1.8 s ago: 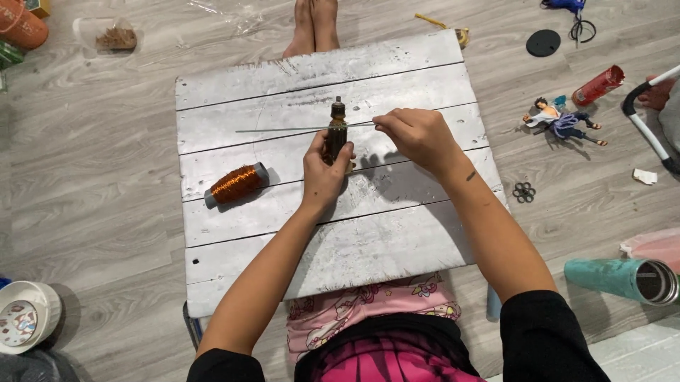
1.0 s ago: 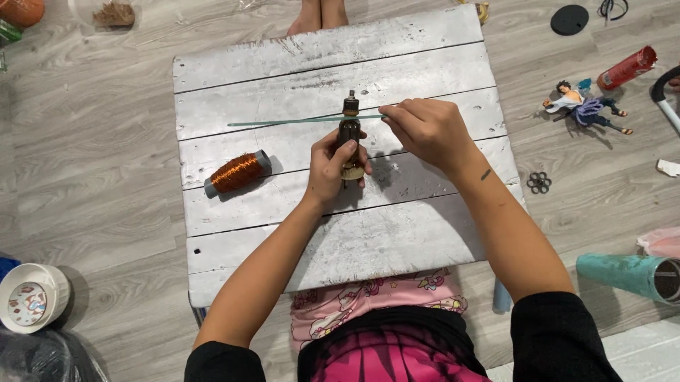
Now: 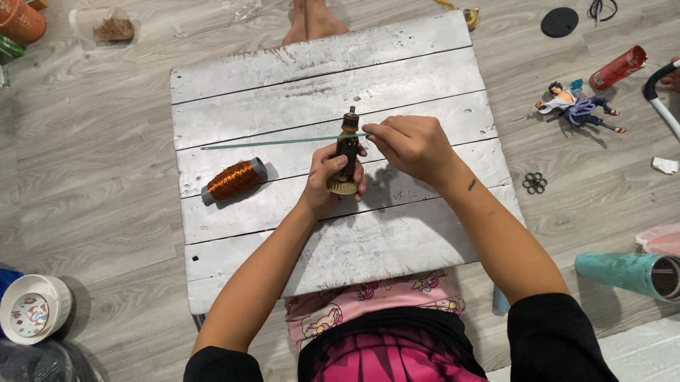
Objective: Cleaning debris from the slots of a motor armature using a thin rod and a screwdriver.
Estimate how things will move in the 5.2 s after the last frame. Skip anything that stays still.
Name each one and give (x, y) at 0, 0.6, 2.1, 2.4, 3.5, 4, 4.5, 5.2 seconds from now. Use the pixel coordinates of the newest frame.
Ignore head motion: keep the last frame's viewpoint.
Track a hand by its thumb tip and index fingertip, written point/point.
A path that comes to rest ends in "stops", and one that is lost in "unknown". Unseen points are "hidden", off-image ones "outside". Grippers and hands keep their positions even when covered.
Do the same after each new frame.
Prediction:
motor armature: (346, 154) (345, 152) (348, 156) (337, 149) (315, 140) (322, 141) (314, 137) (314, 139)
green hacksaw blade: (295, 140) (291, 138) (294, 114) (301, 113) (321, 117) (309, 120) (326, 114) (330, 115)
left hand: (343, 155)/(363, 153) (338, 154)/(361, 152) (342, 156)/(366, 162) (326, 148)/(353, 152) (307, 139)/(331, 140) stops
right hand: (371, 130)/(369, 128) (373, 130)/(367, 127) (373, 135)/(373, 139) (378, 132)/(378, 136) (392, 114)/(388, 117) (386, 114)/(385, 120) (394, 108)/(392, 113) (395, 108)/(391, 116)

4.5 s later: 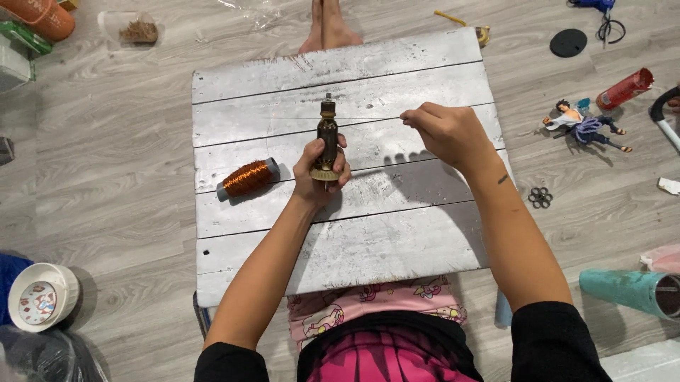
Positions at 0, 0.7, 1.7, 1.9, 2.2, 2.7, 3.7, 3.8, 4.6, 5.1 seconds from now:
motor armature: (327, 140) (327, 141) (340, 142) (326, 139) (331, 145) (323, 151) (323, 151) (324, 151) (319, 152) (331, 149)
green hacksaw blade: (340, 118) (344, 119) (355, 119) (333, 116) (327, 123) (335, 128) (345, 124) (351, 117) (366, 70) (353, 73)
left hand: (322, 140)/(345, 143) (324, 141)/(346, 144) (330, 136)/(349, 139) (321, 137)/(343, 140) (328, 152)/(343, 154) (320, 147)/(339, 151) (322, 149)/(342, 152) (322, 148)/(341, 151) (319, 147)/(335, 149) (334, 146)/(347, 148)
right hand: (406, 115)/(404, 120) (407, 114)/(403, 123) (401, 112)/(393, 118) (401, 111)/(394, 118) (395, 126)/(385, 126) (389, 121)/(385, 130) (401, 108)/(399, 113) (407, 103)/(403, 109) (411, 95)/(405, 97) (404, 95)/(395, 99)

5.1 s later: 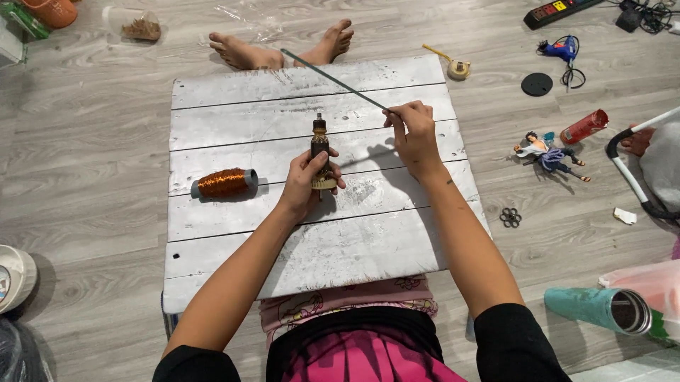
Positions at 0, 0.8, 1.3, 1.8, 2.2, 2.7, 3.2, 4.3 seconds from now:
motor armature: (320, 155) (325, 161) (332, 165) (330, 166) (328, 165) (319, 161) (323, 161) (344, 251)
green hacksaw blade: (344, 86) (298, 156) (292, 156) (289, 153) (291, 153) (314, 147) (299, 150) (405, 207)
left hand: (323, 152)/(335, 155) (336, 158)/(337, 158) (345, 162)/(345, 167) (343, 164)/(343, 171) (341, 162)/(341, 169) (330, 157)/(332, 161) (335, 160)/(336, 165) (339, 271)/(355, 261)
right hand: (390, 109)/(382, 113) (358, 139)/(355, 140) (355, 144)/(351, 146) (353, 144)/(350, 146) (355, 142)/(353, 145) (371, 131)/(370, 135) (359, 135)/(362, 139) (411, 245)/(410, 242)

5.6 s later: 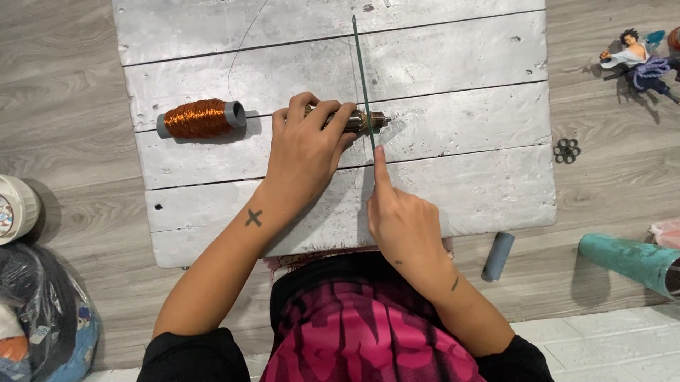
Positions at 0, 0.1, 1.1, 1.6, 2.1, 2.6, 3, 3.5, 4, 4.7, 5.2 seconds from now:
green hacksaw blade: (368, 106) (368, 105) (372, 128) (364, 85) (364, 89) (368, 111) (372, 128) (371, 126) (373, 123) (369, 92) (370, 94)
right hand: (385, 197)/(382, 145) (384, 197)/(382, 145) (389, 213)/(384, 162) (382, 168)/(377, 116) (383, 172)/(377, 122) (387, 198)/(381, 148) (391, 210)/(384, 160) (385, 207)/(386, 160) (385, 203)/(386, 158) (380, 177)/(385, 129) (381, 184)/(386, 133)

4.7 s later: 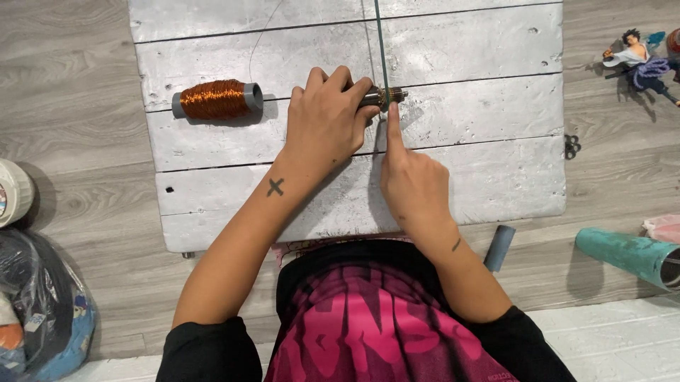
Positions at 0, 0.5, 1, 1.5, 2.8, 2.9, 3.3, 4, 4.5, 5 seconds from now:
green hacksaw blade: (385, 69) (386, 71) (389, 85) (390, 93) (384, 61) (387, 98) (389, 108) (395, 116) (386, 80) (379, 68)
right hand: (393, 157)/(401, 107) (394, 164)/(402, 112) (394, 173)/(404, 122) (395, 181)/(405, 130) (396, 156)/(400, 102) (404, 186)/(401, 134) (402, 193)/(399, 139) (409, 196)/(404, 148) (405, 168)/(397, 117) (403, 157)/(395, 105)

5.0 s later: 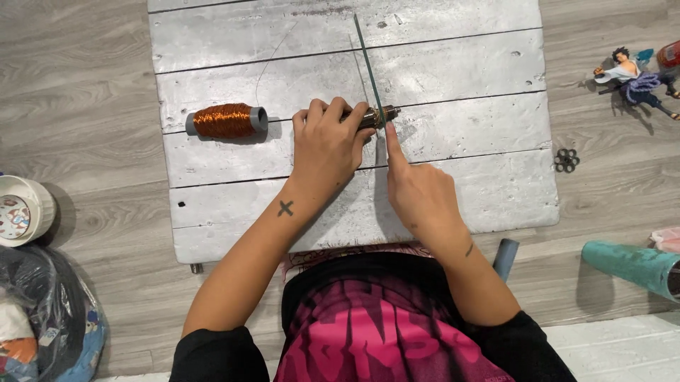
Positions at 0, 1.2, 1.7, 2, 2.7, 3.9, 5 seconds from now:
green hacksaw blade: (377, 95) (390, 138) (385, 127) (392, 138) (391, 138) (390, 140) (387, 129)
right hand: (401, 174)/(392, 127) (417, 207)/(406, 166) (414, 198)/(402, 156) (421, 207)/(408, 166) (419, 206)/(408, 164) (418, 208)/(406, 165) (419, 195)/(405, 155)

